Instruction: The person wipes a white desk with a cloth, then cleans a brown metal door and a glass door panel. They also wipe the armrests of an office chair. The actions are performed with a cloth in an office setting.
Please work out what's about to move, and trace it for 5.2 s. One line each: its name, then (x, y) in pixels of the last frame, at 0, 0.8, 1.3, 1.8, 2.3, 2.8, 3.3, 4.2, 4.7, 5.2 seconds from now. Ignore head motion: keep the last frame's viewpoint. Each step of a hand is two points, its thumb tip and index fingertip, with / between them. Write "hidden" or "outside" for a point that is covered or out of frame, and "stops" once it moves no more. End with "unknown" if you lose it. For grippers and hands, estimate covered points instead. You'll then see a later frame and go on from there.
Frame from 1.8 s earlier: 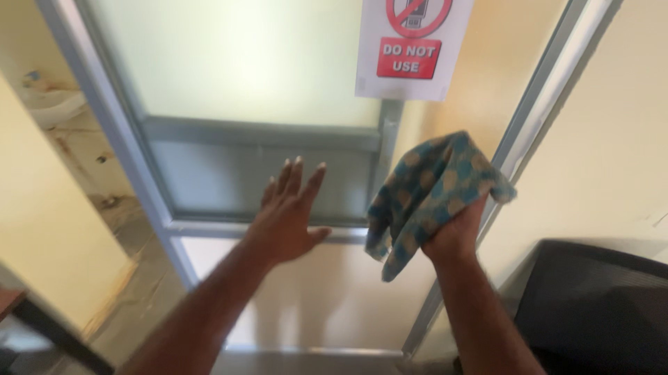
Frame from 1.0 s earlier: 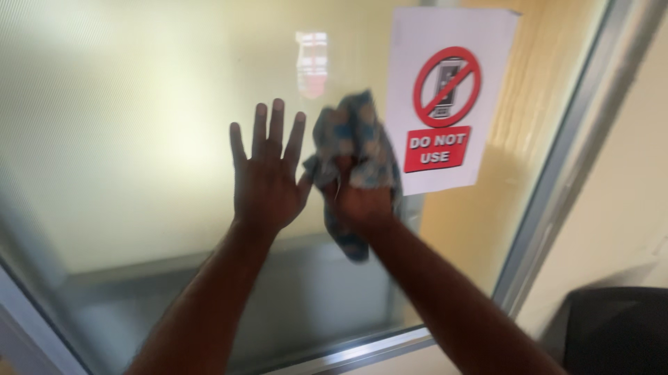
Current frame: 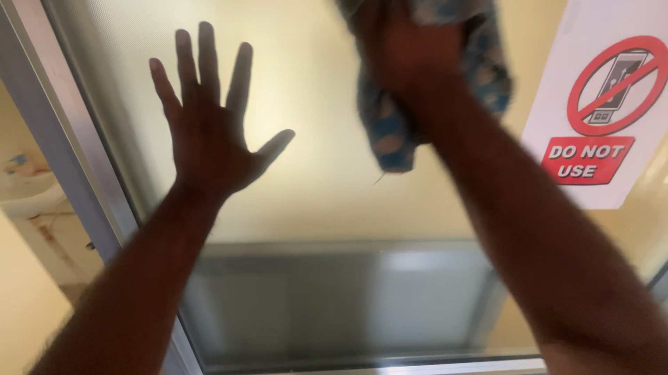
blue and beige dotted cloth: (433, 63) (338, 79) (317, 72) (376, 34) (386, 58) (271, 129) (315, 94) (281, 168) (260, 136) (239, 101)
left hand: (287, 132)/(241, 48) (268, 136)/(241, 52) (266, 130)/(225, 51) (263, 126)/(208, 52) (137, 95)/(52, 57) (141, 100)/(69, 70) (140, 103)/(63, 70) (153, 109)/(78, 78) (140, 113)/(72, 78) (159, 132)/(142, 93)
right hand: (365, 3)/outside (315, 113)/(318, 59) (270, 81)/(276, 37) outside outside (240, 166)/(249, 125) (260, 121)/(283, 85) (255, 186)/(256, 154) unknown

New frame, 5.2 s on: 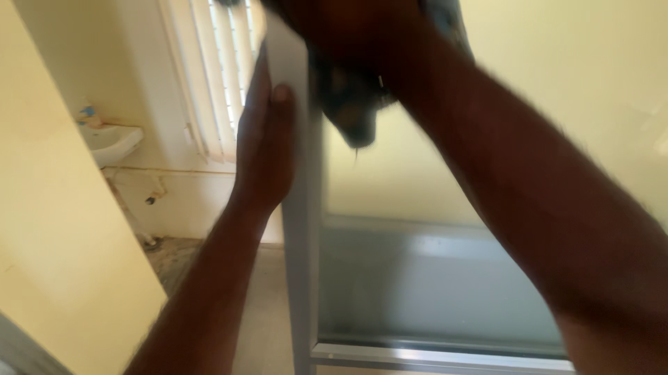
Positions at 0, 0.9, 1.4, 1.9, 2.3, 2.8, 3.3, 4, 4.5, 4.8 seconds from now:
blue and beige dotted cloth: (360, 68) (531, 121) (395, 227) (388, 240) (388, 237) (390, 240) (411, 255) (472, 292) (492, 287) (490, 293)
left hand: (283, 97)/(263, 52) (324, 140)/(257, 81) (326, 142)/(265, 85) (331, 141)/(270, 86) (327, 143)/(265, 86) (319, 144)/(256, 87) (306, 149)/(244, 92) (277, 152)/(239, 101) (482, 198)/(488, 124) (472, 205)/(468, 134)
right hand: (303, 45)/(319, 11) (450, 140)/(493, 89) (358, 250)/(387, 216) (343, 260)/(373, 223) (336, 246)/(368, 219) (325, 249)/(378, 209) (377, 250)/(421, 210) (438, 277)/(501, 265) (455, 287)/(499, 269) (462, 292)/(498, 268)

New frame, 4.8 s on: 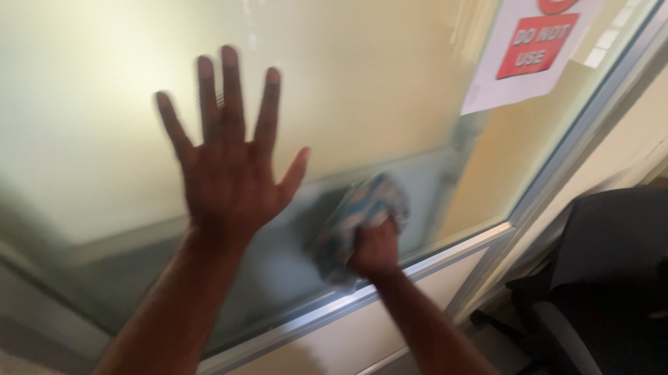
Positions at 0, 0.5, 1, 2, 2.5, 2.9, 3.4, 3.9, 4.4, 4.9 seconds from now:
blue and beige dotted cloth: (360, 221) (373, 209) (444, 231) (321, 307) (336, 305) outside outside outside outside hidden
left hand: (305, 150)/(268, 73) (279, 147)/(212, 80) (275, 145)/(211, 95) outside/(308, 371) outside outside outside outside unknown
right hand: (338, 229)/(361, 196) (350, 220)/(370, 187) (423, 215)/(445, 215) (320, 314)/(309, 296) (342, 299)/(312, 288) outside outside outside outside unknown

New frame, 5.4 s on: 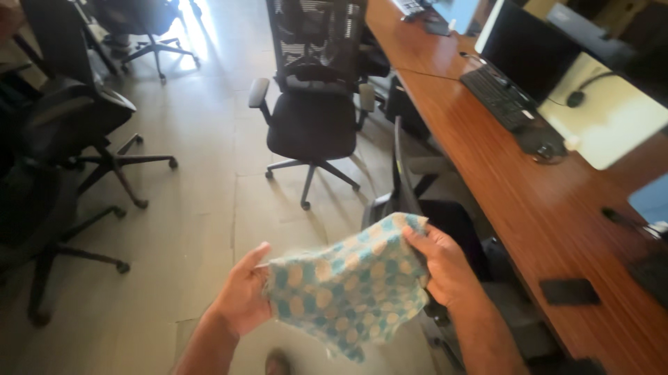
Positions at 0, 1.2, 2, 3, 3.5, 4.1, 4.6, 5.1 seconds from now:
blue and beige dotted cloth: (350, 286) (289, 161) (220, 86) (240, 33) (230, 3) outside outside outside
left hand: (264, 242)/(308, 263) (257, 160)/(252, 136) (190, 68)/(186, 77) (221, 28)/(217, 33) outside/(208, 4) outside outside outside
right hand: (406, 230)/(395, 226) (327, 122)/(329, 117) (253, 48)/(252, 57) (274, 16)/(271, 22) outside outside outside outside

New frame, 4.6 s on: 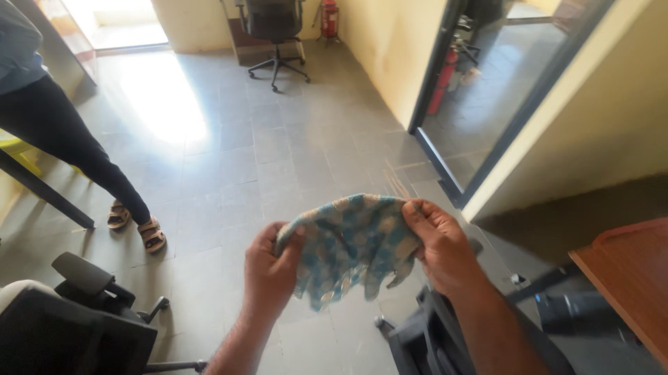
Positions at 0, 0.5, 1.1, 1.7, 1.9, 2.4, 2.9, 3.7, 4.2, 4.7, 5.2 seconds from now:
blue and beige dotted cloth: (350, 245) (338, 184) (359, 123) (382, 70) (361, 74) (375, 34) (375, 20) outside (285, 6) (286, 6) (275, 12)
black mesh-back office chair: (274, 23) (274, 23) (274, 23) (274, 23) (274, 23) (274, 23) (274, 23) (270, 29) (276, 27) (278, 29) (270, 44)
left hand: (300, 233)/(304, 238) (301, 167)/(302, 169) (324, 100)/(323, 98) (356, 64)/(357, 55) (362, 74)/(363, 71) (361, 34)/(364, 38) (320, 30)/(315, 23) (273, 5)/outside (284, 14)/(268, 15) (294, 16)/(280, 20) (278, 24)/(268, 35)
right hand: (410, 208)/(396, 212) (382, 145)/(374, 151) (405, 114)/(398, 119) (396, 89)/(387, 89) (392, 76)/(381, 78) (400, 32)/(391, 34) (388, 11)/(377, 11) outside (286, 1)/(285, 11) (290, 3)/(284, 8) (275, 6)/(274, 15)

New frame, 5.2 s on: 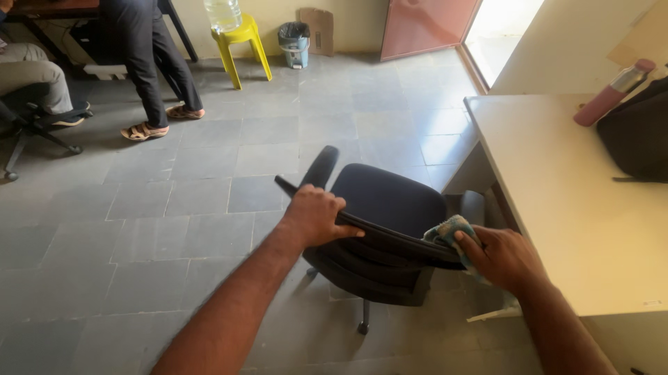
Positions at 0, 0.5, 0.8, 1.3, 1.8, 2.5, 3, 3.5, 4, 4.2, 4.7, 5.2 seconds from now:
blue and beige dotted cloth: (454, 237) (479, 216) (423, 211) (472, 201) (402, 211) (460, 197) (457, 199) (456, 198) (388, 214) (414, 209) (460, 198) (363, 224)
left hand: (362, 239)/(329, 218) (365, 233)/(331, 219) (356, 232)/(325, 216) (327, 204)/(309, 233) (310, 201)/(306, 223) (313, 197)/(311, 218) (309, 198)/(308, 218) (310, 197)/(309, 217) (307, 199)/(306, 218) (304, 201)/(303, 220) (283, 206)/(285, 193) (280, 206)/(277, 189)
right hand: (460, 234)/(461, 239) (418, 206)/(426, 217) (370, 219)/(375, 207) (409, 195)/(420, 214) (381, 230)/(387, 215) (428, 220)/(440, 201) (423, 222)/(436, 203) (419, 221)/(428, 197) (337, 231)/(349, 216) (394, 225)/(400, 211) (405, 198)/(418, 212) (295, 233)/(286, 202)

